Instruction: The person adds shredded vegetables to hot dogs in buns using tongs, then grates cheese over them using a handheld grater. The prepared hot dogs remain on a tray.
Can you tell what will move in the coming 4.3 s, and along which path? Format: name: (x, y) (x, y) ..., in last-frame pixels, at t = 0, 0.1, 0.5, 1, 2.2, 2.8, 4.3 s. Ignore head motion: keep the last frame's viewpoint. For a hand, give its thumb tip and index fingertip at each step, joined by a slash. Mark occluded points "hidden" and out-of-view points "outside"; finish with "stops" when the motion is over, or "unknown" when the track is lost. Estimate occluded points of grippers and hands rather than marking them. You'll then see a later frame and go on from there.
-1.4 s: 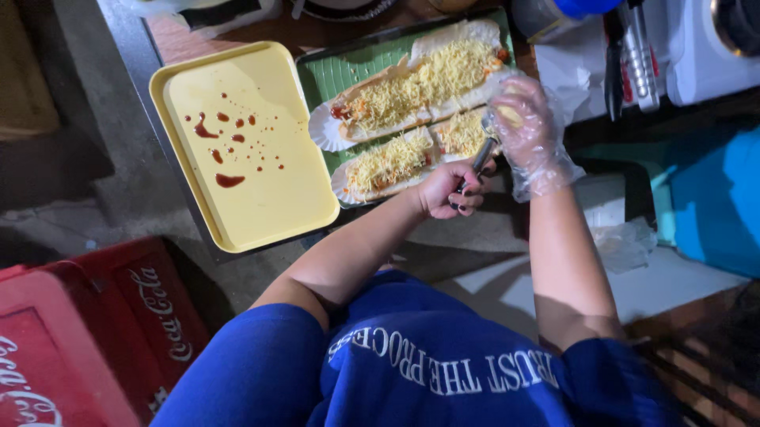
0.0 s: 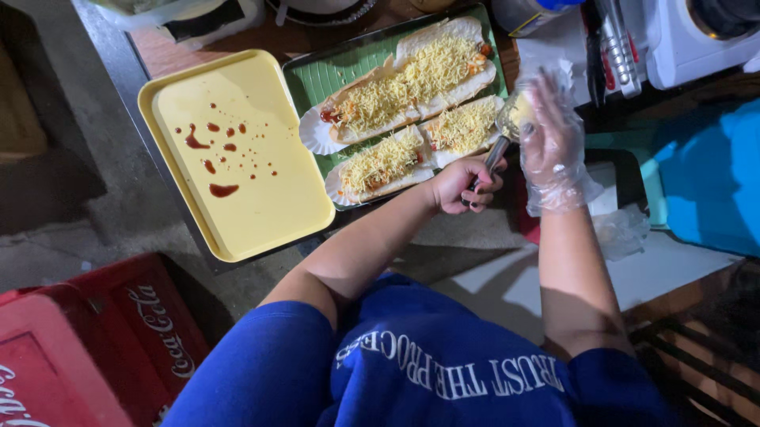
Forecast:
handheld metal grater: (507, 128) (515, 124) (509, 125) (493, 112) outside hidden outside
block of cheese: (521, 111) (531, 109) (524, 107) (515, 85) outside hidden hidden
left hand: (488, 181)/(500, 168) (490, 183)/(500, 171) (482, 181)/(499, 166) (461, 166)/(481, 152) outside outside (438, 23)/(413, 29)
right hand: (526, 130)/(530, 86) (544, 128)/(566, 77) (533, 137)/(559, 83) (505, 99)/(519, 59) outside outside (517, 117)/(454, 93)

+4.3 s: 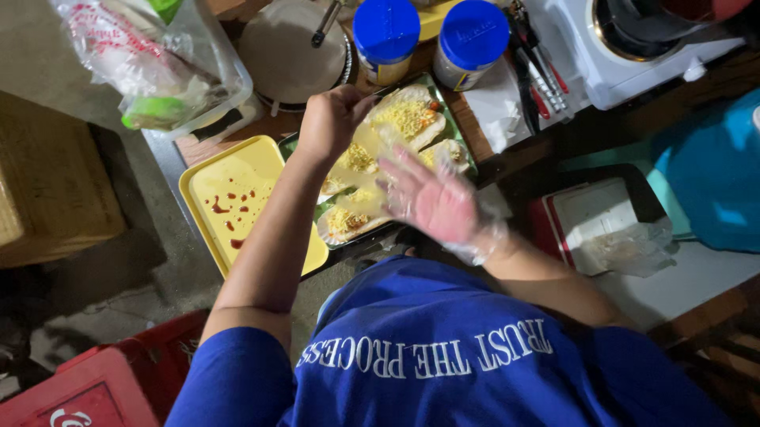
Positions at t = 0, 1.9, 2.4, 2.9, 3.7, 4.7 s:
left hand: (379, 100)/(365, 106) (419, 164)/(431, 109) (164, 225)/(146, 129) (138, 267)/(130, 193) (324, 203)/(302, 197) (284, 203)/(299, 201)
right hand: (446, 157)/(398, 147) (622, 138)/(645, 95) unknown

